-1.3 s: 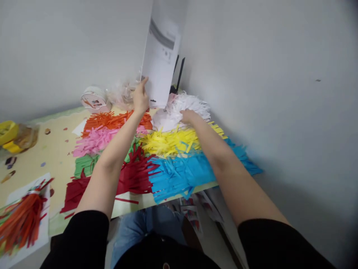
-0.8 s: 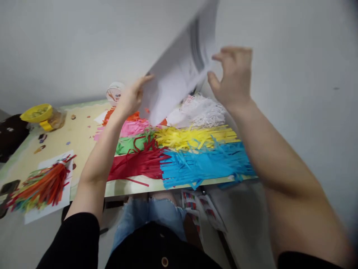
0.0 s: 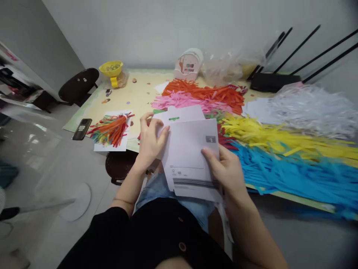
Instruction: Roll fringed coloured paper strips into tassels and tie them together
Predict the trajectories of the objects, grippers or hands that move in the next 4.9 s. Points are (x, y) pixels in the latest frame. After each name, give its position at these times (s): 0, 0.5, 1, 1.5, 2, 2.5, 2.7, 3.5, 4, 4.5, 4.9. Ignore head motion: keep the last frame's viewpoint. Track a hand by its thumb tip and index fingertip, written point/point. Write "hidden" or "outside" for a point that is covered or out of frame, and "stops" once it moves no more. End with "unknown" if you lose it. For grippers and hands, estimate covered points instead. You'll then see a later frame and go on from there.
folded white cardboard packaging: (190, 155) (180, 159) (180, 159) (178, 153) (179, 153) (181, 167) (182, 165) (186, 139) (183, 129) (190, 133) (194, 135)
left hand: (168, 128)/(162, 127) (164, 131)/(158, 135) (169, 142)/(161, 147) (174, 135)/(163, 140) (177, 156)/(167, 132) (180, 173)/(172, 148) (179, 170)/(175, 151) (168, 128)/(168, 132) (164, 108)/(162, 120) (175, 114)/(175, 118) (179, 115)/(177, 119)
right hand: (201, 150)/(198, 147) (192, 157)/(188, 157) (192, 159)/(190, 160) (192, 154)/(201, 136) (190, 147)/(191, 152) (190, 157)/(189, 162) (188, 151)/(189, 154) (206, 133)/(199, 136) (204, 138)/(199, 144) (215, 122)/(215, 123) (223, 120)/(232, 111)

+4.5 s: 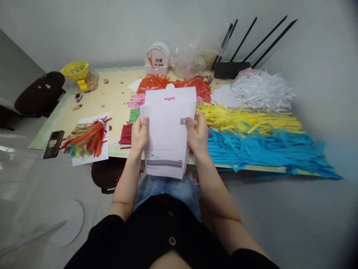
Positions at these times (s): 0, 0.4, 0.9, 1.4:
left hand: (148, 116)/(150, 119) (151, 117)/(152, 120) (147, 115)/(143, 118) (148, 117)/(142, 119)
right hand: (186, 118)/(188, 118) (192, 116)/(199, 106) (195, 115)/(202, 118) (196, 116)/(198, 114)

